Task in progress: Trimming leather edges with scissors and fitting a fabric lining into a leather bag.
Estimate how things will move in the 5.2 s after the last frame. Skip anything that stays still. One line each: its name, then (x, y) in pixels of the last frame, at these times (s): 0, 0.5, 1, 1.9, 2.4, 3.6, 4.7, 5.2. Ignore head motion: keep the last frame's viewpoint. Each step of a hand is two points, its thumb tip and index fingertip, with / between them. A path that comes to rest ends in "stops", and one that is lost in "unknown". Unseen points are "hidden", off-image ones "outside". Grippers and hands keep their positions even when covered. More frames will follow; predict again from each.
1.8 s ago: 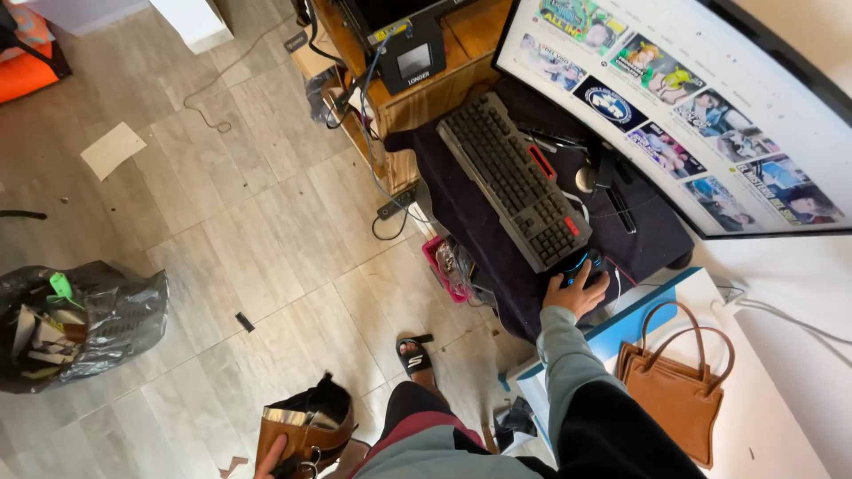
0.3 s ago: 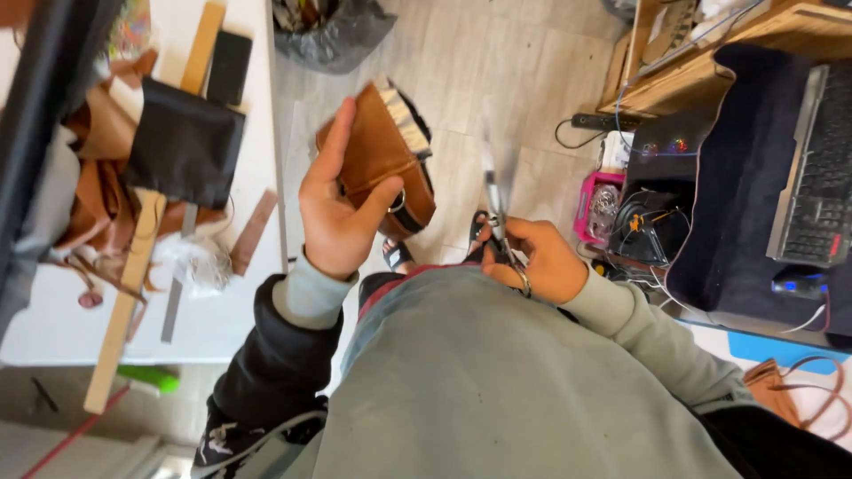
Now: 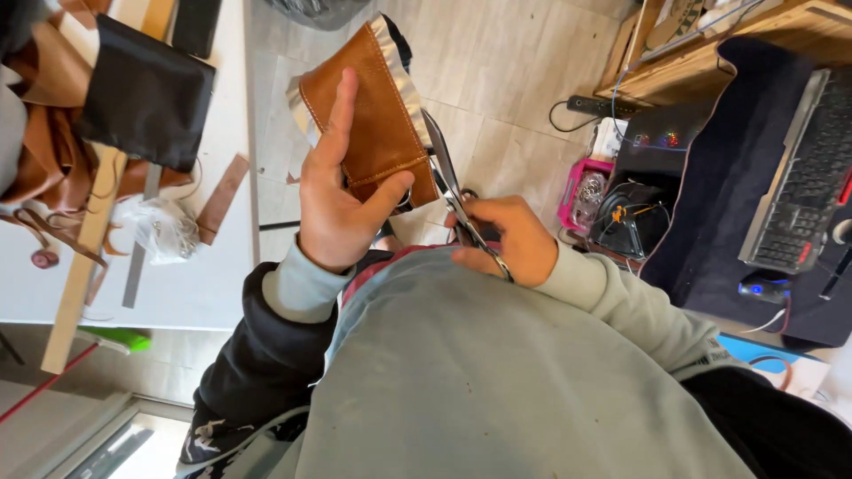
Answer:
brown leather bag piece with lining: (370, 117) (390, 117) (390, 120) (390, 131) (391, 138) (390, 102) (396, 134) (396, 138)
large metal scissors: (455, 200) (464, 190) (461, 199) (461, 201) (456, 198) (472, 205) (467, 201) (465, 197)
left hand: (408, 169)/(346, 79) (431, 167)/(369, 79) (423, 162)/(370, 85) (430, 177)/(369, 105) (432, 180)/(374, 110) (428, 140)/(323, 42) (437, 172)/(360, 83) (440, 184)/(371, 99)
right hand: (449, 253)/(451, 230) (457, 240)/(464, 225) (455, 247)/(458, 237) (453, 248)/(450, 233) (448, 238)/(451, 228) (464, 248)/(465, 237) (463, 240)/(464, 232) (462, 233)/(464, 228)

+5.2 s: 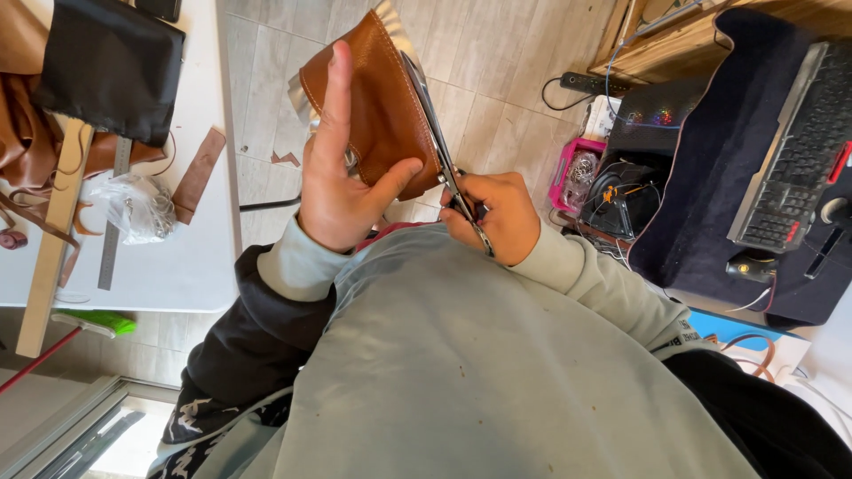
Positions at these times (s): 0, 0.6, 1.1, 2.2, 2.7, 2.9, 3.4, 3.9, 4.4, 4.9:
brown leather bag piece with lining: (370, 106) (378, 87) (378, 61) (366, 99) (412, 59) (415, 48) (430, 86) (411, 71) (417, 67) (413, 43)
large metal scissors: (447, 173) (446, 167) (460, 178) (444, 169) (479, 187) (478, 179) (477, 174) (470, 167) (472, 173) (479, 181)
left hand: (420, 158)/(340, 60) (366, 83)/outside (414, 123)/(346, 20) (307, 60)/outside (444, 118)/outside (453, 122)/outside (453, 130)/(404, 12) (446, 134)/(391, 16) (414, 62)/outside (449, 109)/outside
right hand: (444, 211)/(446, 206) (445, 212)/(444, 214) (453, 221)/(456, 207) (443, 208)/(446, 203) (469, 225)/(473, 217) (470, 220)/(478, 211) (468, 205)/(467, 193) (465, 205)/(464, 200) (470, 210)/(466, 207) (471, 221)/(475, 217)

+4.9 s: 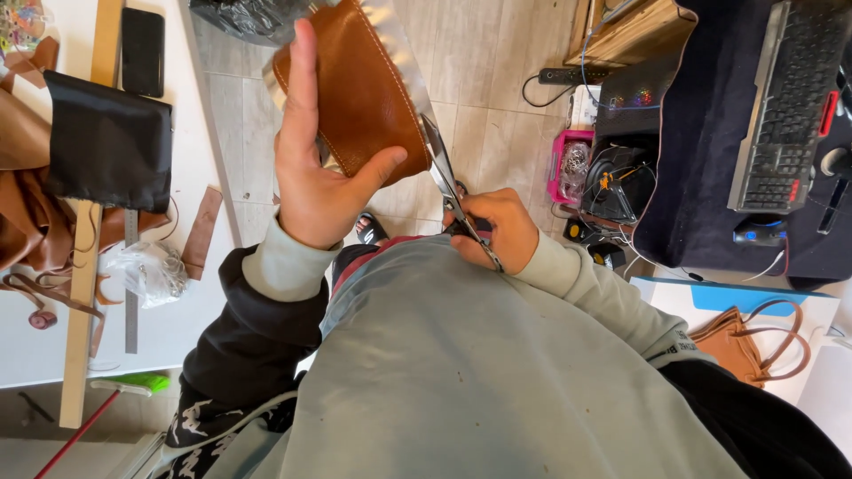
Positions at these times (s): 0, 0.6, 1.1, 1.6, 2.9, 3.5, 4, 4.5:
brown leather bag piece with lining: (357, 93) (362, 107) (359, 120) (364, 116) (375, 98) (370, 126) (375, 114) (391, 114)
left hand: (405, 143)/(299, 38) (405, 155)/(312, 62) (402, 156)/(303, 65) (410, 167)/(332, 82) (417, 136)/(311, 31) (412, 157)/(312, 63) (372, 108)/(282, 20) (418, 149)/(357, 55)
right hand: (453, 238)/(457, 234) (445, 234)/(443, 227) (441, 231)/(442, 226) (442, 226)/(440, 219) (451, 230)/(450, 219) (448, 228)/(447, 225) (451, 227)/(448, 227) (454, 227)/(450, 213)

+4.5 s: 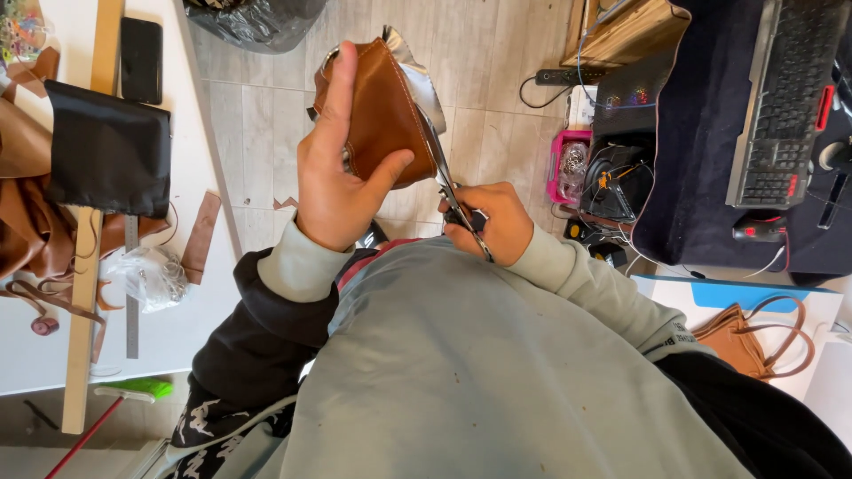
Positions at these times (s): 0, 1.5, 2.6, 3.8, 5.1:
brown leather bag piece with lining: (379, 113) (353, 125) (373, 133) (420, 227) (349, 127)
large metal scissors: (449, 192) (450, 203) (452, 195) (472, 130) (434, 204)
left hand: (408, 147)/(344, 55) (374, 133)/(312, 52) (406, 158)/(353, 83) (403, 228)/(452, 128) (375, 160)/(313, 91)
right hand: (447, 226)/(443, 212) (456, 242)/(457, 234) (448, 230)/(447, 224) (445, 187)/(433, 147) (429, 252)/(433, 230)

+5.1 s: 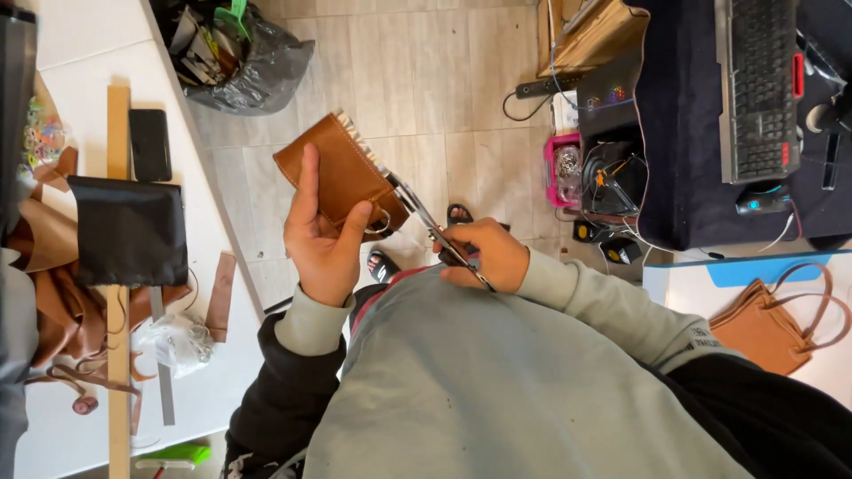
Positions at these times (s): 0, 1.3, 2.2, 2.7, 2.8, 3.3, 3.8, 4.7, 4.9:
brown leather bag piece with lining: (343, 176) (365, 182) (363, 183) (347, 167) (348, 169) (350, 177) (349, 181) (369, 188) (367, 189)
left hand: (371, 200)/(307, 150) (391, 213)/(328, 161) (364, 182)/(285, 128) (389, 192)/(316, 140) (388, 192)/(315, 142) (390, 197)/(314, 151) (390, 197)/(313, 151) (406, 213)/(342, 165) (404, 215)/(337, 167)
right hand: (437, 277)/(437, 255) (441, 266)/(444, 258) (440, 266)/(442, 261) (442, 266)/(438, 253) (443, 264)/(438, 253) (440, 259)/(442, 255) (441, 262)/(441, 255) (430, 256)/(441, 254) (428, 256)/(441, 256)

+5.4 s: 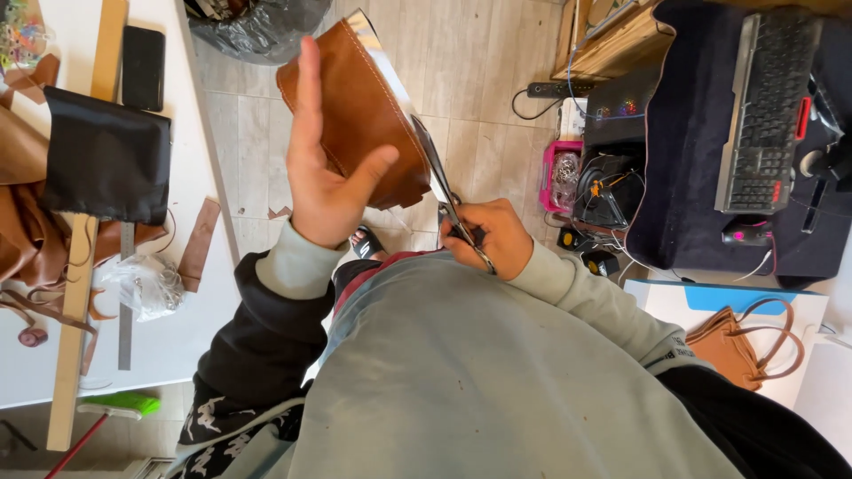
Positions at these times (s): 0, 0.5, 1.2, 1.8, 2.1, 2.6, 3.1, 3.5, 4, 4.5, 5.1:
brown leather bag piece with lining: (359, 113) (367, 124) (374, 136) (366, 141) (360, 115) (366, 121) (376, 131) (371, 131) (369, 140) (365, 121) (372, 140)
left hand: (393, 140)/(306, 51) (405, 160)/(335, 79) (413, 179)/(350, 104) (382, 160)/(298, 77) (350, 114)/(260, 35) (400, 150)/(322, 64) (404, 161)/(343, 81) (403, 160)/(334, 80) (361, 137)/(281, 61) (401, 159)/(333, 98) (402, 168)/(331, 106)
right hand: (446, 238)/(448, 239) (446, 241)/(444, 225) (448, 239)/(447, 228) (448, 231)/(447, 226) (450, 236)/(447, 234) (450, 230)/(446, 215) (449, 225)/(448, 215) (453, 225)/(450, 219) (452, 232)/(450, 231) stops

